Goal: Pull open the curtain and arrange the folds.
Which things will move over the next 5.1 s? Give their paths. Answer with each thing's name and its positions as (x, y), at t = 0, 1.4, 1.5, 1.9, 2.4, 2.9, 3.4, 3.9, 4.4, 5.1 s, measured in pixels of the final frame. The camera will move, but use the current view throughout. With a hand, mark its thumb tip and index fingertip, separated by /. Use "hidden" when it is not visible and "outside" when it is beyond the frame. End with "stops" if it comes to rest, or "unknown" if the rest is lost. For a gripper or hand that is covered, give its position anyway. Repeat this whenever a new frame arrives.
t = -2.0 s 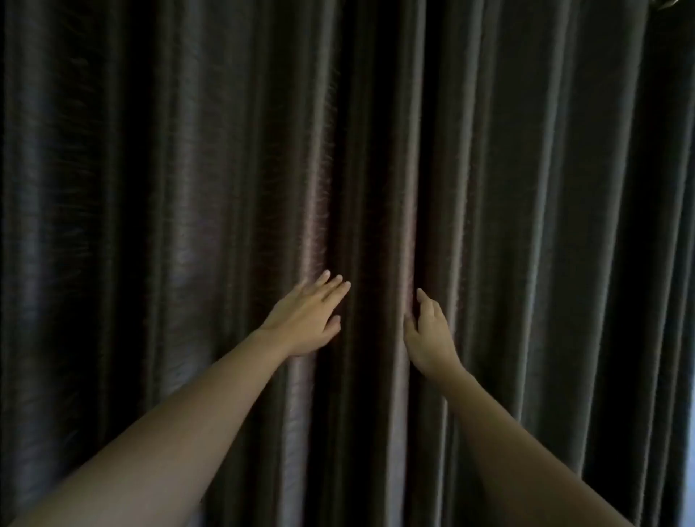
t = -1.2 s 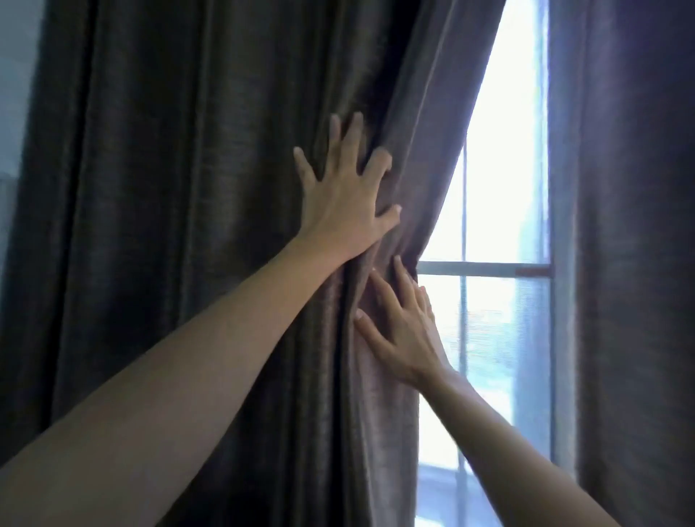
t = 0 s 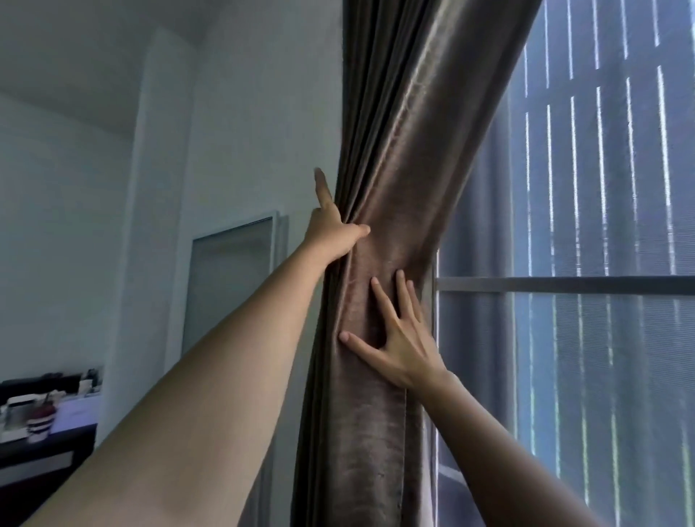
left hand: (365, 227)/(316, 172) outside unknown

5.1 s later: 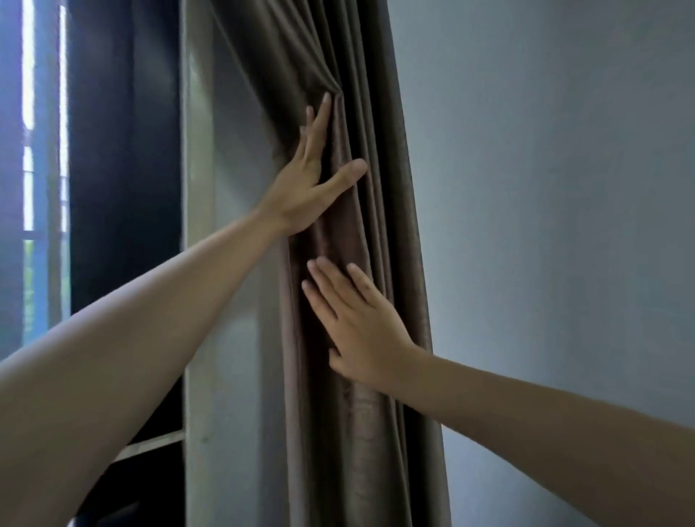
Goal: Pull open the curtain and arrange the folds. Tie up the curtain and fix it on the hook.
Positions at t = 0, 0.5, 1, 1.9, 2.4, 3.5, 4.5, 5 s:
brown satin curtain panel: (353, 250) (253, 342) hidden hidden hidden outside outside outside
left hand: (364, 162)/(321, 98) (172, 186)/(111, 24) outside outside outside outside outside outside
right hand: (328, 352)/(311, 280) (139, 496)/(136, 405) outside outside outside outside outside outside

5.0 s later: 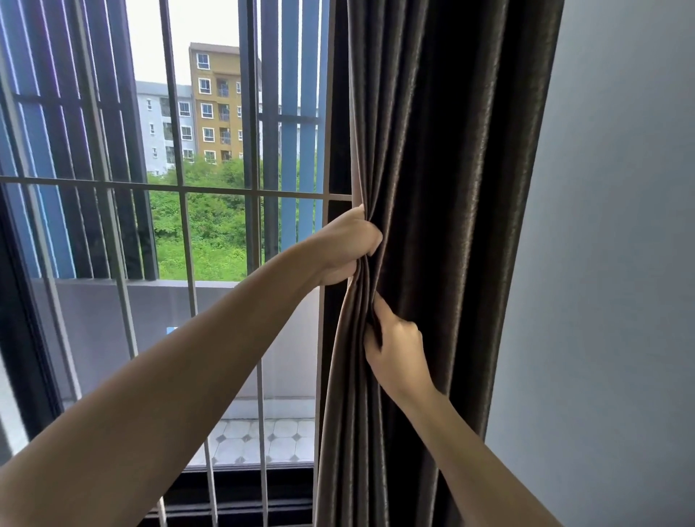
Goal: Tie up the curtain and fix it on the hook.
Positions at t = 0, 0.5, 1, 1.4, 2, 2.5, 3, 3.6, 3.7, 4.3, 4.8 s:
brown satin curtain panel: (429, 261) (439, 255) (441, 270) (443, 272) (425, 289) (389, 286) (393, 288) (397, 264) (398, 263) (402, 273) (423, 284)
left hand: (366, 256)/(384, 239) (378, 264)/(404, 251) (368, 258)/(380, 238) (396, 254)/(403, 238) (387, 247)/(393, 220) (384, 245)/(393, 221) (415, 248)/(411, 229) (383, 254)/(384, 243) (389, 250)/(392, 242) (395, 242)/(399, 241) (423, 250)/(420, 239)
right hand: (370, 324)/(364, 281) (435, 250)/(490, 211) (389, 325)/(385, 301) (382, 334)/(374, 312) (465, 270)/(476, 232) (403, 329)/(384, 309) (385, 343)/(370, 327) (451, 228)/(402, 226) (450, 227)/(395, 229) (356, 309)/(387, 266) (399, 317)/(404, 292)

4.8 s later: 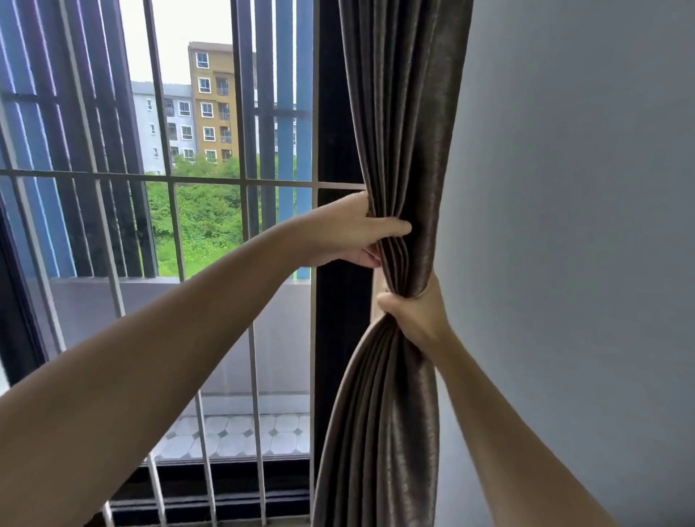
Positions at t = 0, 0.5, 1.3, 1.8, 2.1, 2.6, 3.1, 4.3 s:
brown satin curtain panel: (407, 266) (543, 269) (559, 272) (444, 274) (390, 273) (377, 280) (383, 285) (376, 288)
brown fabric tieback band: (418, 417) (418, 417) (412, 412) (317, 345) (293, 346) (331, 399) (404, 412) (408, 382)
left hand: (405, 231)/(404, 221) (382, 358)/(388, 355) (412, 357)/(413, 368) (341, 341)/(319, 342) (345, 334)/(322, 335) (364, 347)/(353, 361) (398, 347)/(398, 366) (397, 333)/(370, 304)
right hand: (385, 300)/(389, 275) (510, 286)/(519, 274) (528, 277)/(537, 264) (416, 289)/(423, 280) (363, 279)/(377, 256) (353, 243)/(382, 227) (355, 241)/(370, 238) (419, 360)/(405, 319)

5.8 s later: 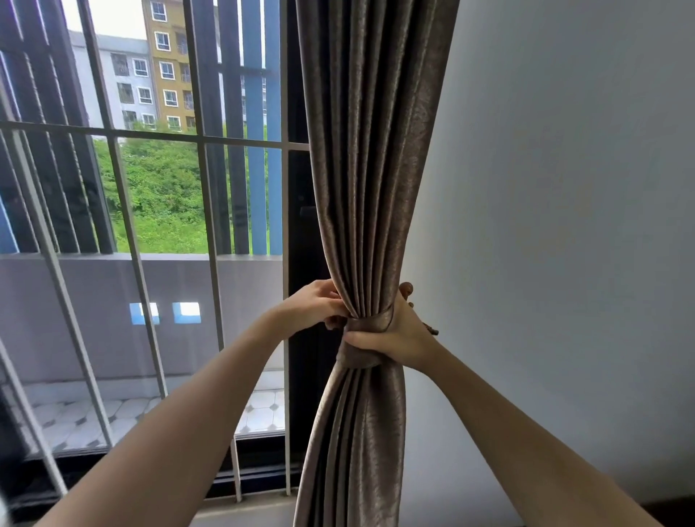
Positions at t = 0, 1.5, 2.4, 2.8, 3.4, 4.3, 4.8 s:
brown satin curtain panel: (364, 272) (360, 263) (355, 264) (349, 263) (345, 261) (358, 269) (364, 271)
brown fabric tieback band: (364, 346) (352, 337) (348, 352) (358, 334) (357, 320) (374, 315) (382, 315)
left hand: (358, 311)/(358, 304) (320, 300)/(315, 297) (357, 325)/(348, 336) (355, 304)/(348, 319) (356, 296)/(345, 293) (366, 307)/(343, 309) (376, 314)/(355, 307)
right hand: (343, 335)/(354, 291) (340, 315)/(365, 286) (396, 357)/(364, 318) (346, 356)/(358, 313) (378, 310)/(382, 317) (410, 300)/(410, 298) (410, 300)/(404, 301)

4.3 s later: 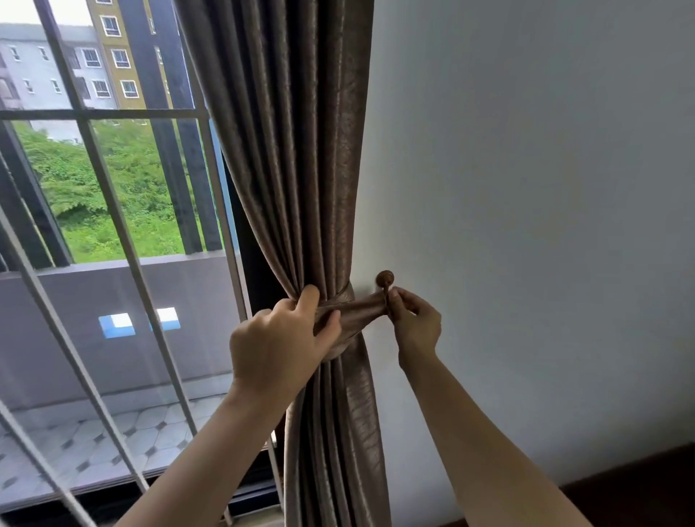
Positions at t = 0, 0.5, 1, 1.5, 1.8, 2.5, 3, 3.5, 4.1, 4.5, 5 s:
brown satin curtain panel: (318, 266) (327, 268) (326, 260) (335, 269) (333, 263) (339, 279) (335, 286) (335, 291) (338, 292) (336, 289) (337, 285)
left hand: (333, 314)/(305, 319) (346, 320)/(319, 315) (349, 321)/(326, 313) (349, 313)/(329, 303) (352, 308)/(333, 298) (311, 310)/(320, 330) (304, 335)/(316, 350) (300, 329)/(305, 336) (300, 376)/(301, 358) (289, 380)/(292, 374) (293, 383)/(293, 383)
right hand: (390, 292)/(391, 289) (391, 292)/(384, 293) (392, 297)/(386, 295) (382, 313)/(398, 303) (389, 298)/(404, 286) (373, 313)/(361, 329) (363, 334)/(361, 339) (359, 337)/(358, 342) (352, 381)/(364, 368) (318, 387)/(322, 382) (313, 379)/(321, 380)

